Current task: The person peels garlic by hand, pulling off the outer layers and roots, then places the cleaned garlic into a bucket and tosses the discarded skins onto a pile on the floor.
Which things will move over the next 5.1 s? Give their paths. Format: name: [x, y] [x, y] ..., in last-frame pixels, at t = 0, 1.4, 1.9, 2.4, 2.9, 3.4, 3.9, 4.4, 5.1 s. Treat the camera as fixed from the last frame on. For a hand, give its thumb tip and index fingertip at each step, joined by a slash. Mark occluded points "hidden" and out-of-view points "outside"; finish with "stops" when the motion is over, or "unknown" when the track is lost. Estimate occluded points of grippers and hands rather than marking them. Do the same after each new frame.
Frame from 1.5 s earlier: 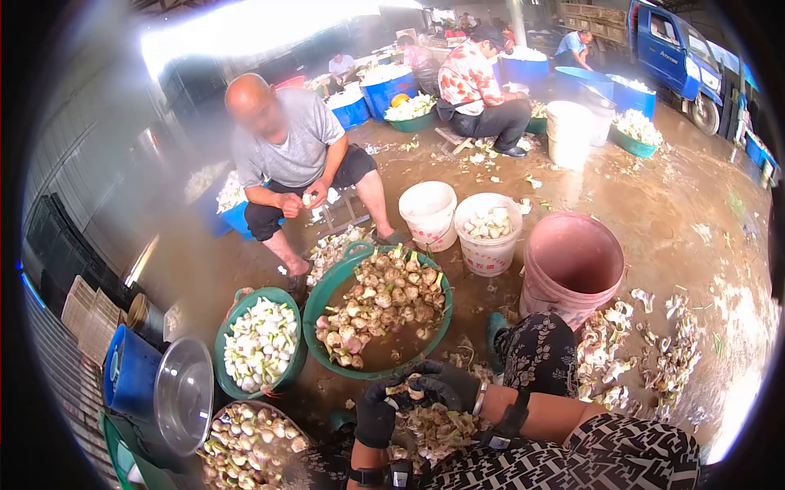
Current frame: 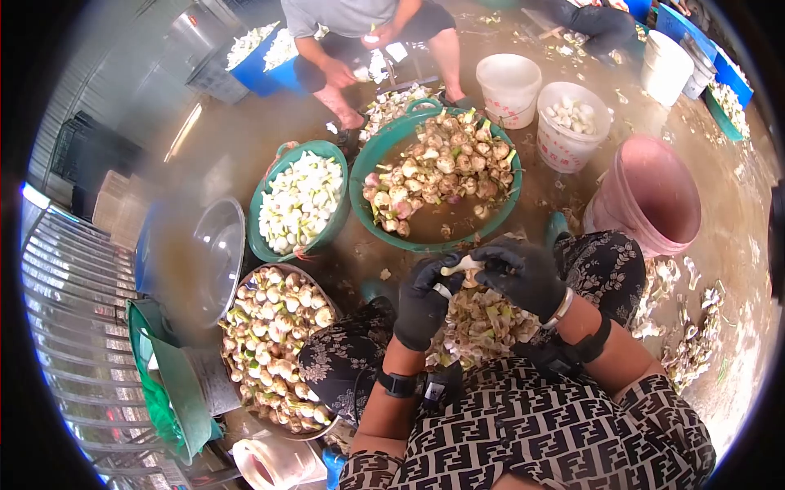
small garlic bulb: [467, 266] [473, 280] [505, 249] [554, 223] [594, 199] [625, 180] [625, 180] hidden hidden
left hand: [458, 280]/[456, 264] [463, 264]/[465, 260] [483, 262]/[489, 251] [492, 225]/[490, 216] [491, 226]/[491, 222] [500, 216]/[498, 214] [503, 206]/[499, 204] [491, 227]/[490, 224] [493, 245]/[490, 239]
right hand: [483, 278]/[483, 258] [487, 282]/[484, 269] [515, 249]/[516, 221] [561, 192]/[557, 188] [628, 156]/[618, 150] [669, 159]/[664, 158] [648, 160]/[647, 157] [616, 207]/[609, 193] [608, 208]/[604, 199]

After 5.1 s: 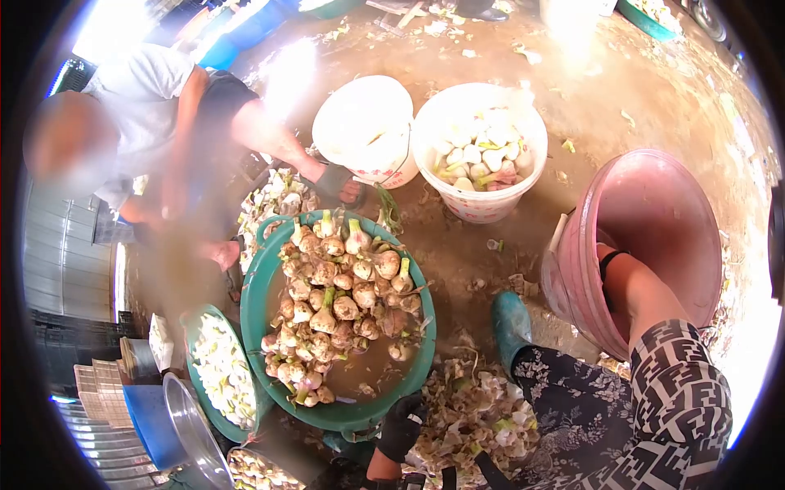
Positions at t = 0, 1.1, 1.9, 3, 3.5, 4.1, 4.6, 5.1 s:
garlic bulb with thick green stem: [400, 350] [400, 350] [401, 351] [405, 478] outside outside outside outside
left hand: [423, 411]/[419, 399] [424, 409]/[417, 396] [397, 371]/[390, 353] outside/[385, 486] outside outside outside outside
right hand: [572, 251]/[561, 237] [621, 236]/[618, 235] [436, 452]/[429, 432] outside outside outside outside outside

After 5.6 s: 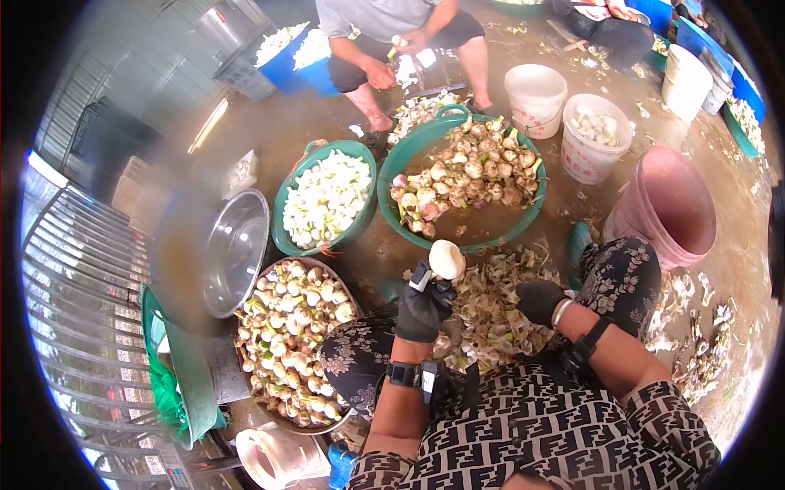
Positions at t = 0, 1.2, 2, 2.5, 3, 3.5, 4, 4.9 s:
garlic bulb with thick green stem: [446, 260] [431, 238] hidden hidden hidden hidden hidden hidden
small brownish garlic bulb: hidden hidden [530, 183] [544, 195] [525, 234] [514, 257] [511, 269] [509, 274]
left hand: [428, 273]/[439, 260] [421, 258]/[425, 250] [532, 193]/[525, 182] [536, 203]/[533, 196] [512, 237]/[510, 225] [497, 267]/[496, 249] [493, 270]/[497, 256] [496, 267]/[499, 264]
right hand: [516, 311]/[512, 297] [522, 299]/[516, 292] [572, 175]/[569, 166] [570, 188]/[570, 169] [521, 245]/[526, 212] [511, 269]/[510, 244] [511, 275]/[507, 262] [516, 270]/[507, 259]

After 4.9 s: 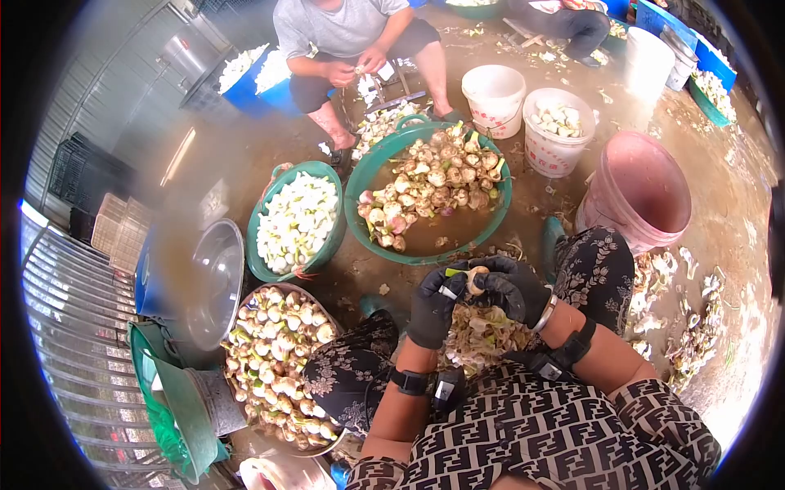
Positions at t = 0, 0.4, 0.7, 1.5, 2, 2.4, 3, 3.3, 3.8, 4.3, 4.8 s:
small brownish garlic bulb: [476, 281] [475, 279] [476, 302] [440, 270] [464, 283] [449, 283] [463, 287] [455, 273] [473, 263] [466, 264] [482, 261]
left hand: [461, 276]/[464, 272] [463, 283]/[464, 274] [457, 293]/[461, 283] [430, 287]/[431, 274] [455, 283]/[454, 275] [435, 286]/[437, 272] [456, 278]/[455, 280] [440, 280]/[445, 268] [468, 281]/[476, 260] [457, 281]/[464, 268] [479, 278]/[480, 256]
right hand: [482, 276]/[473, 266] [479, 272]/[470, 268] [476, 277]/[470, 299] [478, 321]/[475, 311] [476, 289]/[477, 278] [488, 321]/[487, 310] [475, 296]/[478, 289] [485, 298]/[486, 286] [485, 270]/[488, 263] [496, 278]/[497, 276] [494, 268]/[497, 261]

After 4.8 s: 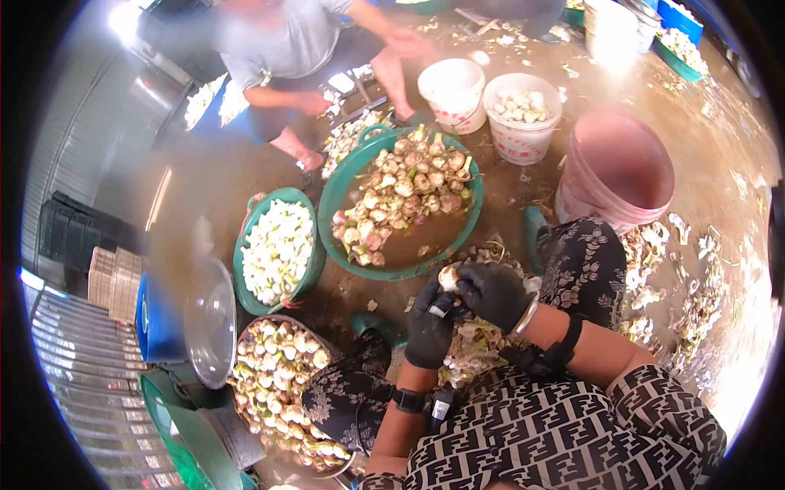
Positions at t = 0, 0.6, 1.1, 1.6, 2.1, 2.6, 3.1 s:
small brownish garlic bulb: [449, 278] [464, 287] hidden hidden hidden hidden hidden
left hand: [448, 297]/[448, 273] [453, 304]/[451, 283] [454, 294]/[457, 286] [446, 237]/[441, 230] [444, 189]/[439, 173] [477, 171]/[471, 147] [466, 179]/[465, 178]
right hand: [462, 284]/[465, 276] [465, 298]/[451, 278] [483, 199]/[477, 202] [507, 165]/[507, 157] [523, 138]/[515, 140] [512, 148]/[506, 151] [513, 152]/[504, 154]

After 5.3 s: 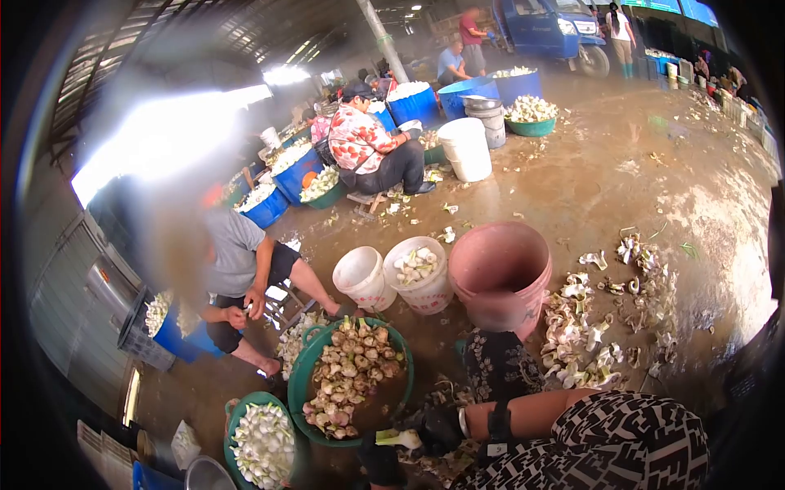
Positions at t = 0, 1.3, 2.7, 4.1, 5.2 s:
garlic bulb with long green stem: [405, 439] [404, 419] hidden hidden hidden
large pinkish garlic bulb: hidden hidden [335, 415] [385, 432] [358, 451]
left hand: [393, 436]/[392, 432] [386, 434]/[379, 418] [327, 424]/[325, 422] [381, 448]/[375, 439] [347, 457]/[351, 447]
right hand: [402, 427]/[394, 438] [403, 414]/[399, 410] [379, 381]/[378, 375] [380, 412]/[378, 423] [393, 363]/[383, 367]

